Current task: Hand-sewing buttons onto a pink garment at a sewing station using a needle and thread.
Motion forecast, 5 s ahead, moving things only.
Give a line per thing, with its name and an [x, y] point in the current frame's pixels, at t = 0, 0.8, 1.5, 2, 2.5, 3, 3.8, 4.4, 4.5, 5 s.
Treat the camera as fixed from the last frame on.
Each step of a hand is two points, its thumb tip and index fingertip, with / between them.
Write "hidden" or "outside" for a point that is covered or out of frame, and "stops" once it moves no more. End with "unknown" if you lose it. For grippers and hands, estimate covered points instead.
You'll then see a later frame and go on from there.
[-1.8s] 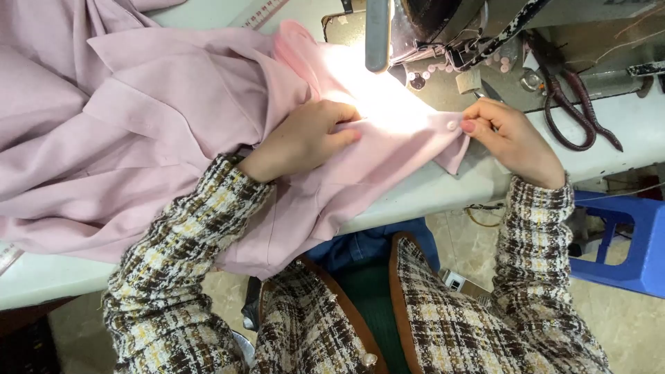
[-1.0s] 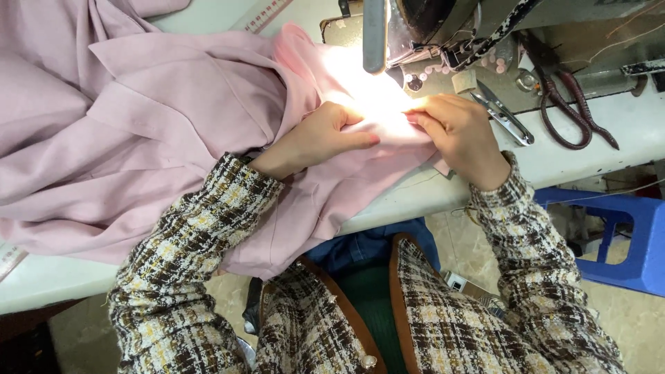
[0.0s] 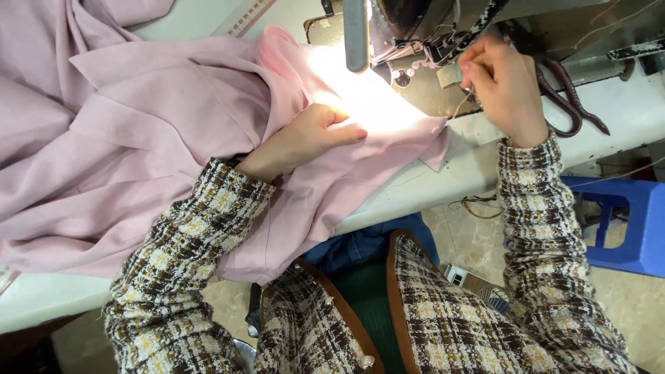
small pink button: hidden hidden hidden hidden hidden [387, 129] [375, 129] stops
left hand: [366, 133]/[324, 134] [369, 136]/[319, 129] [371, 134]/[324, 130] [371, 133]/[324, 130] [372, 139]/[324, 130] [364, 134]/[359, 134] [367, 133]/[369, 130] [365, 139]/[366, 130] [364, 138]/[365, 130] [370, 134]/[347, 133]
right hand: [473, 63]/[462, 72] [426, 65]/[454, 78] [487, 49]/[486, 46] [463, 75]/[461, 72] [450, 58]/[470, 61] [388, 133]/[394, 130] [378, 126]/[390, 130] stops

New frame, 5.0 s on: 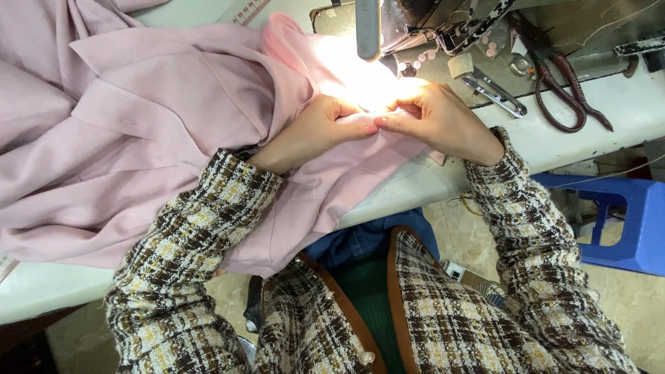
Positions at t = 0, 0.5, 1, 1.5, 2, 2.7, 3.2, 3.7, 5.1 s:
left hand: [375, 129]/[352, 127] [376, 120]/[326, 122] [359, 119]/[354, 124] [361, 119]/[357, 126] [360, 119]/[355, 126] [370, 117]/[323, 121] [370, 118]/[323, 119] [372, 121]/[325, 124] [374, 118]/[329, 125]
right hand: [381, 121]/[392, 125] [439, 129]/[435, 126] [438, 124]/[430, 105] [380, 127]/[385, 115] [376, 124]/[377, 120] [423, 85]/[417, 85] [384, 98]/[386, 103] [395, 109]/[386, 113] [392, 116]/[380, 107]

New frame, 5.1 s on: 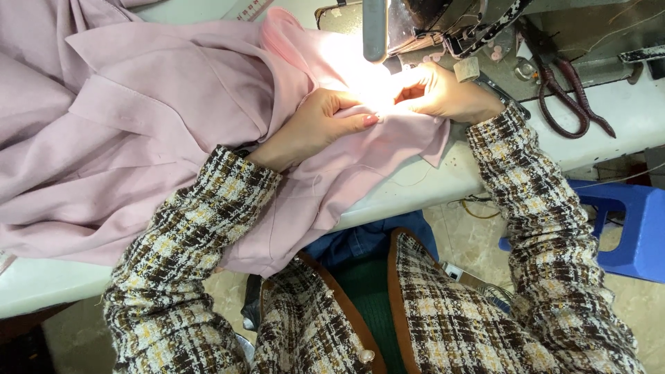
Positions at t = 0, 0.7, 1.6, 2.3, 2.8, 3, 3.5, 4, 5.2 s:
sewing needle with thread: [393, 104] [394, 105] [387, 116] [384, 118] [390, 114] [391, 114] [389, 114] [381, 120] [494, 193]
left hand: [379, 118]/[334, 124] [379, 122]/[374, 135] [359, 111]/[363, 120] [373, 126]/[374, 132] [368, 132]/[378, 126] [368, 132]/[379, 127] [370, 134]/[382, 128] [379, 119]/[343, 135] [364, 117]/[356, 126]
right hand: [397, 116]/[385, 107] [399, 112]/[389, 113] [406, 119]/[404, 122] [409, 121]/[396, 123] [396, 124]/[388, 127] [399, 121]/[389, 123] [395, 119]/[388, 121] [392, 125]/[389, 115] [483, 186]/[474, 194]

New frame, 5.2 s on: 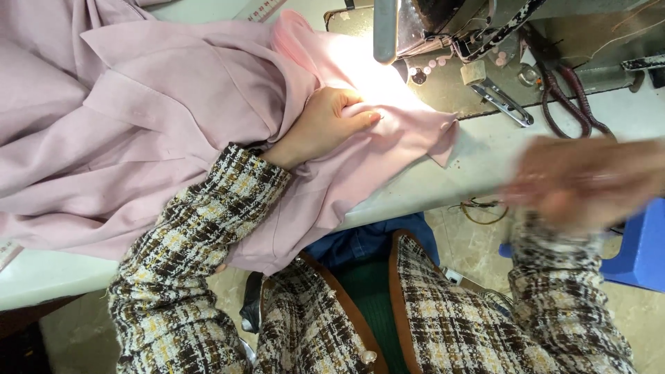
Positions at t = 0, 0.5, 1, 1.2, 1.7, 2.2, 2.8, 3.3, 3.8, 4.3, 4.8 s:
sewing needle with thread: [499, 194] [459, 180] [427, 169] [415, 165] [383, 137] [381, 133] [384, 134] [394, 126] [402, 122] [435, 92] [640, 64]
small pink button: [380, 115] [379, 113] [377, 113] [377, 113] [379, 114] [379, 115] hidden hidden hidden hidden [394, 130]
left hand: [370, 119]/[362, 127] [369, 117]/[352, 126] [370, 117]/[349, 125] [367, 117]/[357, 124] [369, 120]/[363, 124] [371, 119]/[367, 124] [375, 118]/[369, 119] [380, 127]/[381, 127] [388, 132]/[390, 140] [394, 149]/[405, 140] [395, 131]/[353, 144]

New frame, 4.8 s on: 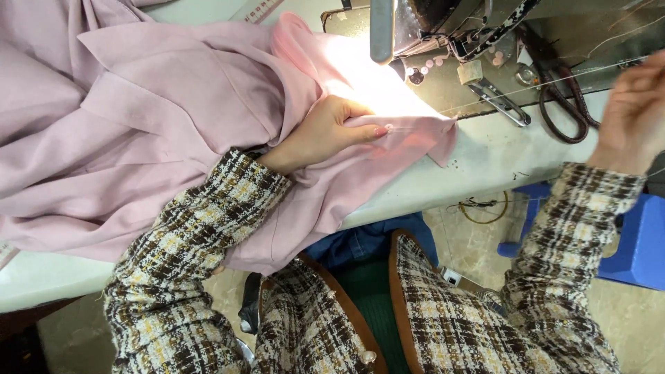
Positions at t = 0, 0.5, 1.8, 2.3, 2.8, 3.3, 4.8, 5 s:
sewing needle with thread: [636, 61] hidden [415, 132] [485, 93] [401, 114] [391, 124] [449, 63] [459, 58]
left hand: [391, 129]/[349, 142] [392, 124]/[352, 141] [381, 121]/[374, 130] [390, 119]/[348, 135] [381, 135]/[390, 131] [386, 132]/[395, 130] [393, 131]/[365, 146] [392, 129]/[364, 146]
right hand: outside outside/[661, 85] [416, 134]/[418, 137] [488, 91]/[488, 85] [409, 121]/[400, 129] [392, 130]/[395, 120] [449, 60]/[484, 88] [455, 54]/[497, 78]

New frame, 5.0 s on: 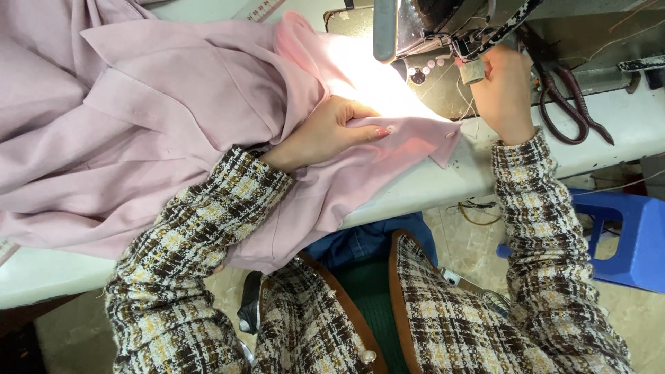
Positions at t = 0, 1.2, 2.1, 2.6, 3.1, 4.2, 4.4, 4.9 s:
sewing needle with thread: [457, 60] [389, 122] [387, 125] [403, 105] [401, 123] [391, 124] [389, 125] [386, 121]
left hand: [390, 130]/[363, 147] [380, 133]/[388, 130] [376, 132]/[385, 131] [376, 130]/[386, 133] [365, 117]/[370, 128] [382, 140]/[382, 145] [383, 143]/[385, 146] [383, 141]/[389, 141]
right hand: [454, 57]/[495, 81] [393, 127]/[393, 122] [388, 126]/[390, 124] [413, 110]/[410, 110] [420, 121]/[413, 124] [408, 130]/[400, 136] [402, 131]/[393, 136] [397, 132]/[388, 131]

